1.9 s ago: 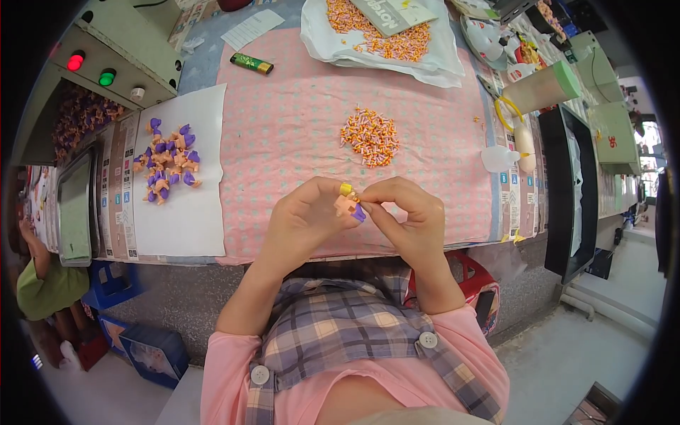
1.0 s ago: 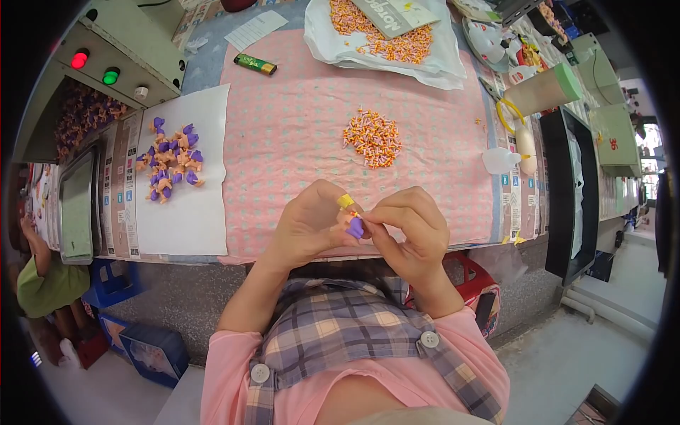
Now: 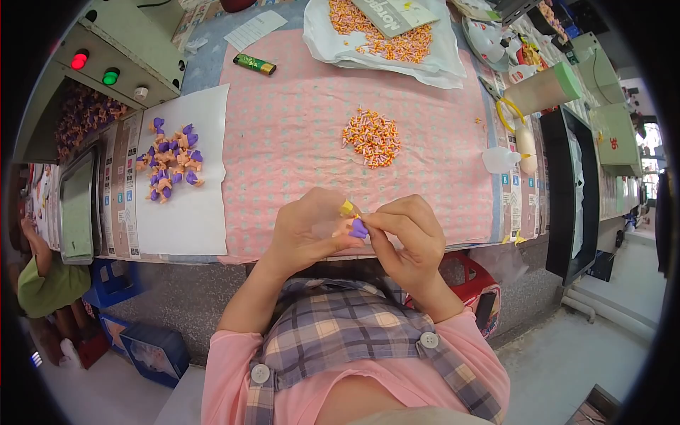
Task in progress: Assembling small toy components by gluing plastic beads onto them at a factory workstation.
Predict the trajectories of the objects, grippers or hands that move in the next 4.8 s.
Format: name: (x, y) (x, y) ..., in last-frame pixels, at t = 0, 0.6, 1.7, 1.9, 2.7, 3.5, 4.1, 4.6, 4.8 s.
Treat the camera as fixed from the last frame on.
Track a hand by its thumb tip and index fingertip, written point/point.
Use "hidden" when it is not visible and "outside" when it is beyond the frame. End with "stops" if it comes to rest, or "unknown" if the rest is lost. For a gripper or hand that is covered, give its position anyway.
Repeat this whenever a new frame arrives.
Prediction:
purple and peach toy figure: (355, 228) (360, 220) (357, 211) stops
left hand: (357, 243)/(345, 208) (359, 226)/(358, 211) (354, 225)/(369, 186) (354, 226)/(371, 189) stops

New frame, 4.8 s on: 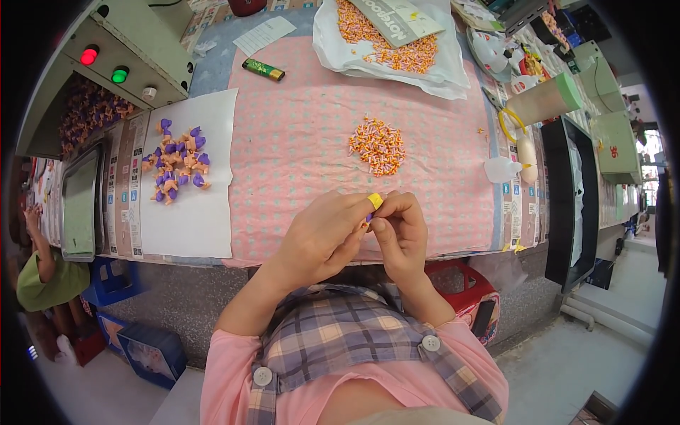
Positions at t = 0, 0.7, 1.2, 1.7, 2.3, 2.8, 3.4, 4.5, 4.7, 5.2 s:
purple and peach toy figure: (368, 220) (365, 222) (365, 223) (362, 219) (366, 222) (364, 223) (248, 180) hidden hidden hidden
left hand: (362, 228)/(376, 202) (359, 231)/(375, 203) (359, 231)/(376, 203) (357, 229)/(369, 196) (351, 217)/(369, 201) (351, 213)/(367, 192) (269, 172)/(255, 144) (142, 194)/(142, 193) (159, 190)/(150, 177) (163, 200)/(152, 179)
right hand: (375, 222)/(379, 212) (375, 226)/(381, 214) (375, 228)/(382, 213) (377, 225)/(381, 209) (369, 229)/(380, 207) (361, 233)/(374, 205) (379, 209)/(385, 186) (200, 170)/(197, 152) (225, 164)/(225, 145) (237, 156)/(231, 136)

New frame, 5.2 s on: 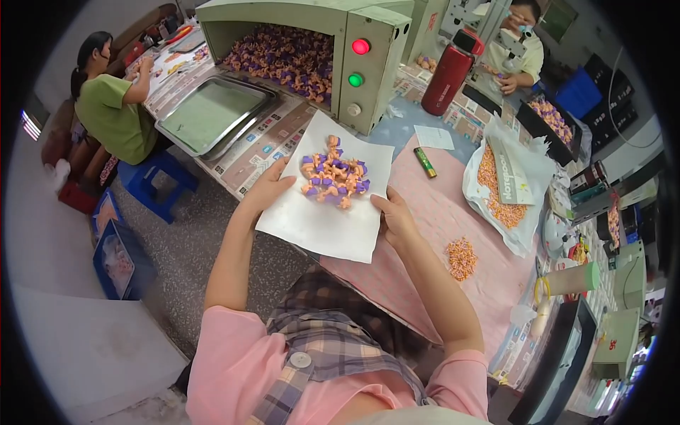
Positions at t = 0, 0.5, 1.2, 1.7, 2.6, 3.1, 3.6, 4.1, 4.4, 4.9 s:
white paper sheet: (329, 189) (364, 196) (606, 318) (582, 366) (626, 327) (426, 156) (363, 210) (355, 198) stops
pile of purple and peach toy figures: (334, 175) (369, 176) (620, 307) (583, 368) hidden hidden hidden hidden hidden hidden
metal tray with green liner: (210, 115) (210, 115) (210, 115) (210, 115) (210, 115) (213, 115) (209, 110) (260, 155) (319, 184) (329, 172)
left hand: (298, 178)/(300, 157) (314, 182)/(321, 159) (610, 268)/(609, 257) (596, 310)/(594, 299) (473, 237)/(488, 221) (192, 143)/(177, 144) (184, 133)/(186, 135) (217, 215)/(219, 201) (304, 236)/(301, 224) (358, 240)/(368, 217)
right hand: (373, 200)/(374, 184) (408, 215)/(412, 192) (599, 348)/(606, 337) (572, 392)/(577, 386) unknown

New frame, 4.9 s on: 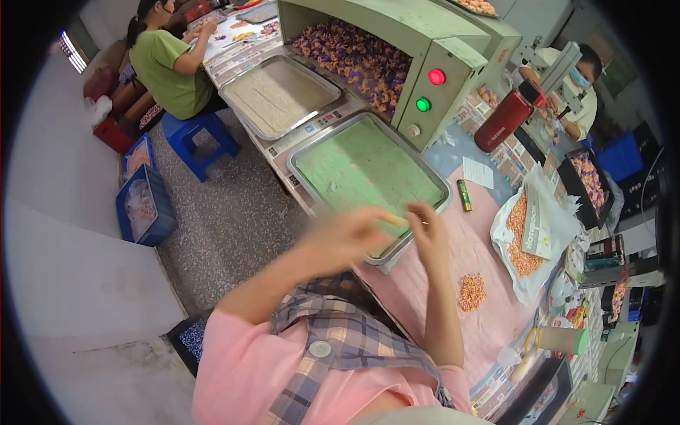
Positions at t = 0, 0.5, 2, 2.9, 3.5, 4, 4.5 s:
left hand: (392, 255)/(405, 238) outside (463, 264)/(478, 262) (414, 76)/(409, 64) (411, 65)/(409, 57) (383, 57)/(389, 54) (335, 84)/(343, 82)
right hand: (407, 218)/(407, 209) (348, 270)/(342, 273) (458, 246)/(454, 257) (435, 314)/(440, 310) (430, 317)/(434, 313) (430, 308)/(435, 305) (433, 308)/(438, 306)

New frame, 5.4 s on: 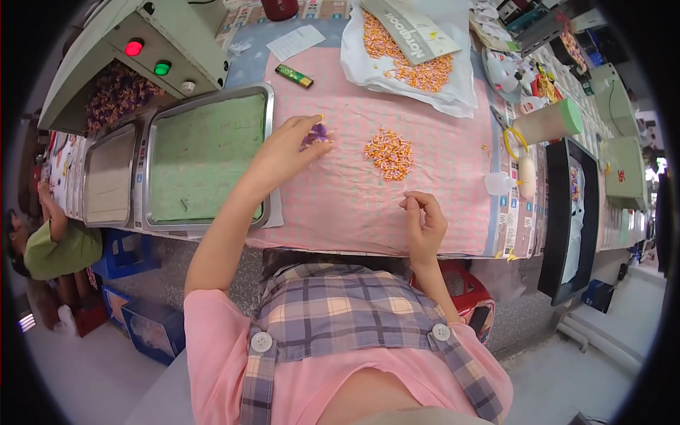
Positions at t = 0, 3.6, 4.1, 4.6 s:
right hand: (414, 200)/(409, 196) (354, 212)/(353, 206) (340, 214)/(342, 210) (347, 216)/(347, 211)

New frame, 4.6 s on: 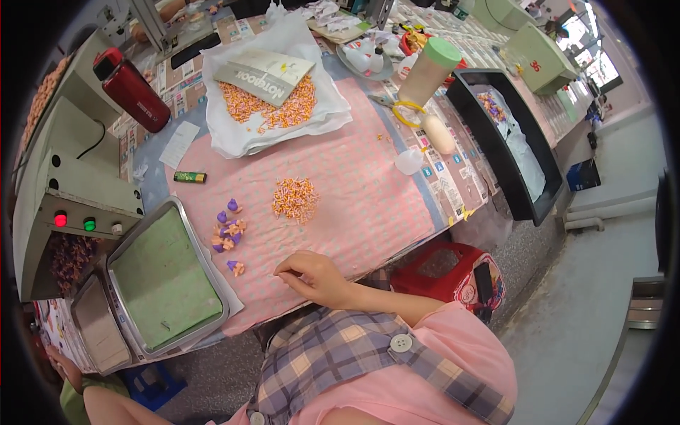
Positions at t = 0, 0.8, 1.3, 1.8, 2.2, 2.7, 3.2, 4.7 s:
purple and peach toy figure: (235, 268) (235, 268) (235, 268) (235, 268) (235, 268) (240, 264) (291, 241) (268, 235)
white glue squeeze bottle: (409, 161) (409, 161) (409, 161) (409, 161) (409, 161) (409, 161) (409, 161) (415, 149)
right hand: (286, 277)/(284, 273) (300, 263)/(297, 260) (289, 277)/(285, 276) (295, 293)/(292, 289) (315, 253)/(310, 250) (365, 212)/(359, 208) (300, 238)/(295, 234) (402, 155)/(408, 147)

